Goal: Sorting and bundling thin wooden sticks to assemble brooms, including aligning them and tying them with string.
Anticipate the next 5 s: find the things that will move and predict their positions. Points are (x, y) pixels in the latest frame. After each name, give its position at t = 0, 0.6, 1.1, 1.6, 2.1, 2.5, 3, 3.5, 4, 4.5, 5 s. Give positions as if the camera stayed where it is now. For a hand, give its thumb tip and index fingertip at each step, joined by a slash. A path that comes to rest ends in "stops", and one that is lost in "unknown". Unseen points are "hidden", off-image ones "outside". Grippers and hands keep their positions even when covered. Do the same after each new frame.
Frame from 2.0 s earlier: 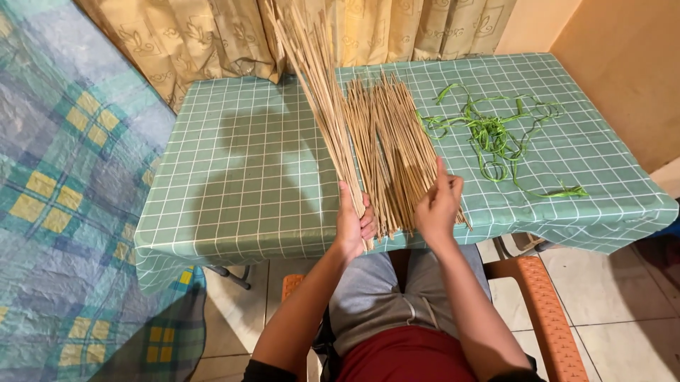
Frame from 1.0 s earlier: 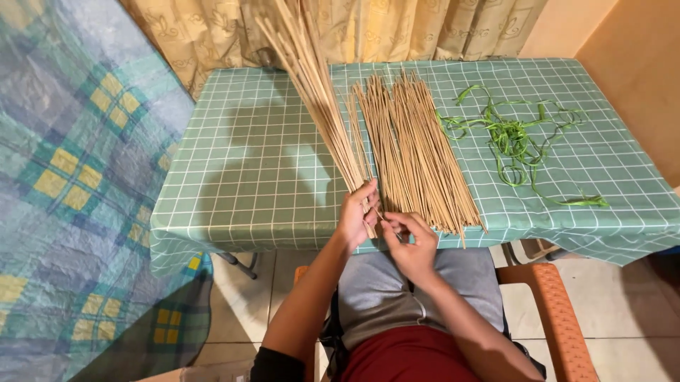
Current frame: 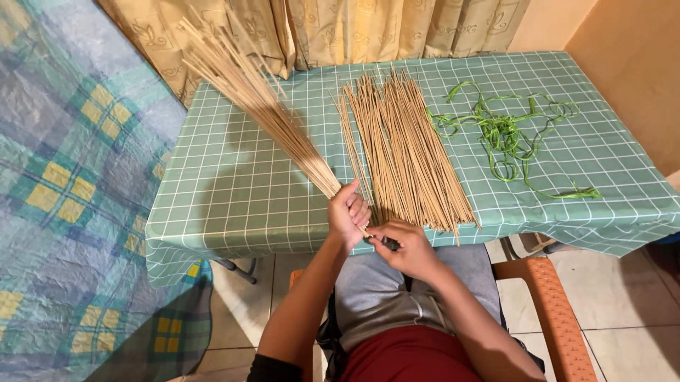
bundle of thin wooden sticks: (282, 127) (317, 121) (330, 123) (333, 121) (325, 123) (323, 120) (316, 120) (324, 121) (330, 124) (335, 120) (324, 127)
left hand: (354, 179)/(347, 206) (377, 186)/(363, 211) (381, 188)/(365, 215) (369, 173)/(374, 212) (379, 187)/(365, 200) (372, 186)/(364, 198) (365, 176)/(366, 200) (369, 177)/(367, 200) (374, 181)/(367, 202) stops
right hand: (371, 239)/(368, 236) (412, 196)/(412, 189) (420, 215)/(416, 214) (416, 200)/(417, 175) (371, 225)/(369, 208) (371, 229)/(377, 215) (369, 251)/(379, 240) (419, 207)/(430, 211) (430, 211)/(436, 214) (445, 191)/(447, 195) (370, 236)/(372, 224)

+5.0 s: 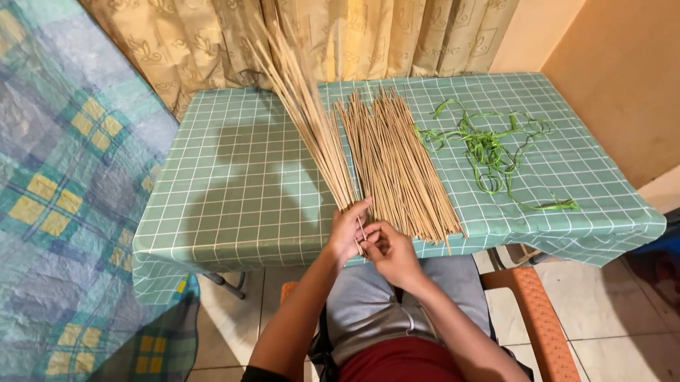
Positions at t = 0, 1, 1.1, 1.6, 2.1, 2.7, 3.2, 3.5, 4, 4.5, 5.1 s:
bundle of thin wooden sticks: (319, 138) (326, 123) (336, 127) (341, 128) (335, 128) (332, 127) (307, 125) (302, 123) (326, 129) (333, 132) (307, 121)
left hand: (371, 194)/(360, 215) (378, 194)/(369, 229) (379, 197)/(369, 229) (378, 196)/(366, 225) (375, 192)/(364, 222) (382, 195)/(366, 207) (364, 184)/(355, 204) (356, 185)/(351, 211) (370, 192)/(373, 224) (375, 198)/(374, 228) (373, 202)/(366, 230)
right hand: (364, 245)/(366, 233) (367, 253)/(383, 251) (372, 249)/(386, 248) (405, 220)/(410, 211) (431, 214)/(431, 190) (384, 230)/(378, 215) (359, 245)/(372, 231) (356, 249)/(366, 246) (364, 253)/(366, 256) (364, 252)/(367, 265) (358, 255)/(359, 262)

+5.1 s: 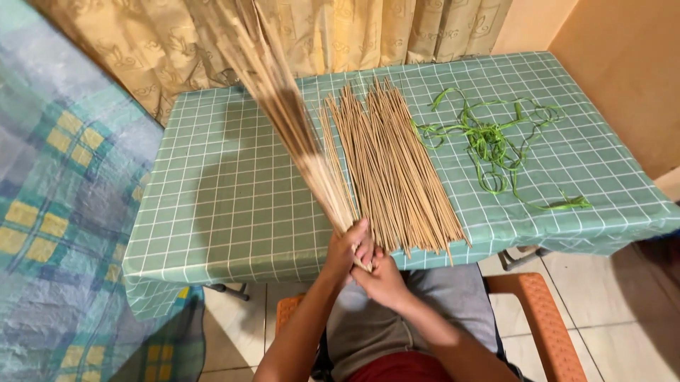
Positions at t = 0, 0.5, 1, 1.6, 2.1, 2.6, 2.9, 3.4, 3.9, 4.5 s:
bundle of thin wooden sticks: (297, 138) (288, 167) (291, 179) (360, 151) (371, 144) (394, 120) (393, 121) (368, 119) (348, 105) (287, 98)
piece of green string: (444, 131) (444, 131) (444, 131) (444, 131) (444, 131) (444, 131) (444, 131) (444, 131) (453, 23) (386, 168)
single thin wooden stick: hidden hidden hidden (407, 156) (384, 149) hidden hidden hidden hidden hidden
left hand: (367, 219)/(361, 247) (346, 257)/(339, 270) (347, 263)/(343, 274) (389, 223)/(371, 230) (400, 218)/(370, 213) (405, 207)/(397, 190) (404, 210)/(400, 196) (394, 196)/(391, 194) (387, 186)/(386, 198) (346, 146)/(359, 158)
right hand: (355, 270)/(356, 277) (401, 242)/(411, 239) (429, 219)/(432, 193) (413, 190)/(420, 161) (386, 172)/(394, 151) (383, 144)/(390, 125) (377, 147)/(384, 129) (454, 137)/(459, 121) (483, 37)/(483, 33) (421, 176)/(408, 174)

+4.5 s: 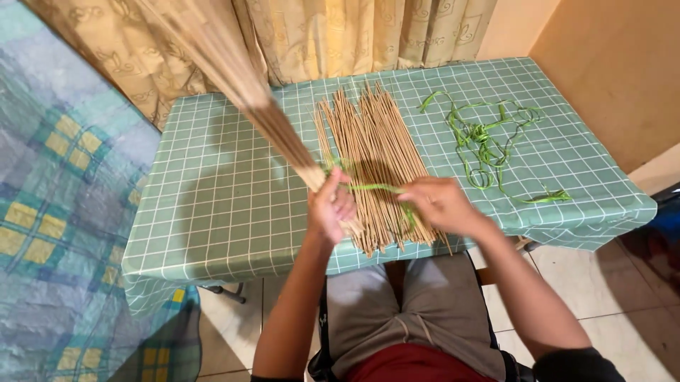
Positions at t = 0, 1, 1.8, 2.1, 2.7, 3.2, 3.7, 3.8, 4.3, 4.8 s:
bundle of thin wooden sticks: (268, 119) (252, 130) (316, 125) (316, 122) (343, 120) (264, 134) (257, 200) (259, 204) (275, 221) (250, 208)
piece of green string: (374, 188) (395, 166) (325, 191) (368, 199) (375, 202) (402, 203) (400, 188) (396, 190) (390, 229) (385, 197)
left hand: (331, 167)/(345, 179) (325, 193)/(312, 208) (364, 185)/(358, 205) (365, 163)/(358, 189) (384, 178)/(376, 193) (356, 173)/(361, 203) (391, 200)/(399, 204) (390, 203)/(396, 207) (373, 193)/(390, 191) (363, 180)/(367, 171)
right hand: (410, 195)/(397, 193) (517, 121)/(515, 116) (366, 206)/(364, 192) (387, 206)/(380, 205) (390, 216)/(389, 223) (417, 191)/(409, 192) (416, 197)/(411, 192) (415, 195)/(408, 190) (400, 211)/(391, 211) (403, 223)/(395, 218)

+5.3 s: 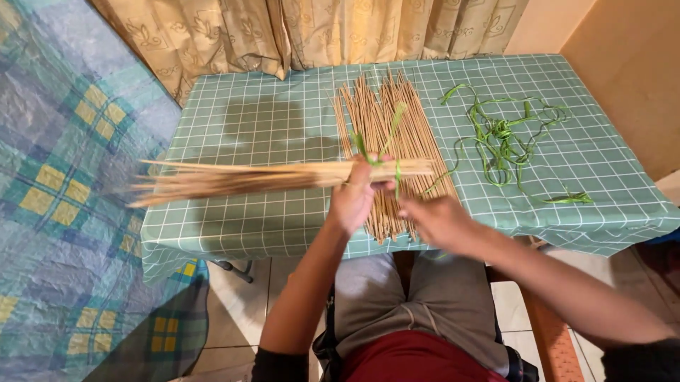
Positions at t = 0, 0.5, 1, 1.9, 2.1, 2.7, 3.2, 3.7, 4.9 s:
bundle of thin wooden sticks: (285, 177) (305, 182) (300, 174) (286, 177) (283, 184) (254, 194) (257, 189) (219, 195) (238, 208)
piece of green string: (397, 172) (411, 188) (430, 219) (423, 218) (409, 192) (410, 210) (394, 199) (390, 192) (392, 213)
left hand: (370, 158)/(382, 160) (385, 179)/(396, 178) (406, 201)/(413, 205) (401, 201)/(404, 213) (379, 178)/(393, 191) (400, 202)/(401, 204) (381, 189)/(384, 199) (376, 182)/(382, 186) (387, 221)/(376, 205)
right hand: (409, 208)/(406, 207) (432, 192)/(420, 190) (431, 197)/(421, 197) (440, 197)/(433, 202) (414, 239)/(403, 242) (435, 196)/(441, 204) (403, 266)/(400, 272) (402, 253)/(398, 255) (399, 194)/(408, 186)

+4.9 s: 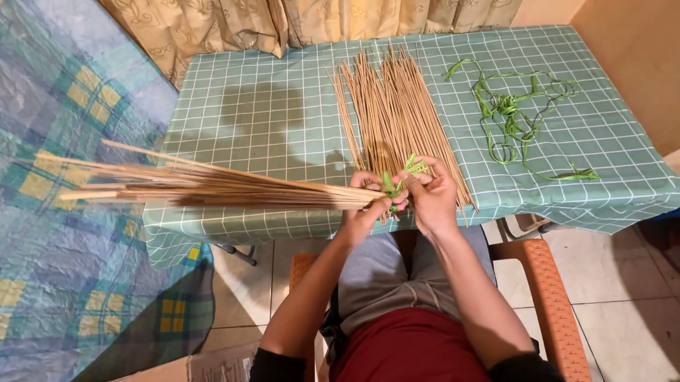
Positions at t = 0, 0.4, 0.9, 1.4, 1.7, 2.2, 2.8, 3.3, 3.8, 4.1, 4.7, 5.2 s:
bundle of thin wooden sticks: (239, 189) (254, 178) (252, 180) (253, 179) (255, 179) (251, 171) (232, 177) (224, 174) (238, 184) (255, 168) (292, 124) (469, 105)
piece of green string: (395, 191) (390, 201) (388, 193) (386, 191) (387, 193) (384, 206) (385, 199) (390, 199) (385, 198) (386, 202) (393, 209) (500, 163)
left hand: (390, 199)/(379, 183) (387, 188)/(383, 181) (384, 186)/(379, 178) (386, 186)/(380, 179) (390, 191)/(383, 182) (389, 191)/(387, 187) (399, 198)/(394, 200) (393, 193)/(391, 199) (368, 178)/(371, 189) (366, 176)/(366, 186) (391, 196)/(385, 176) (364, 178)/(367, 174)
right hand: (403, 172)/(412, 163) (401, 180)/(414, 171) (385, 190)/(399, 170) (385, 190)/(394, 186) (390, 188)/(394, 178) (388, 198)/(389, 191) (398, 193)/(399, 180) (391, 202)/(394, 188) (408, 186)/(410, 168) (414, 186)/(420, 164) (386, 221)/(377, 178) (489, 175)/(488, 146)

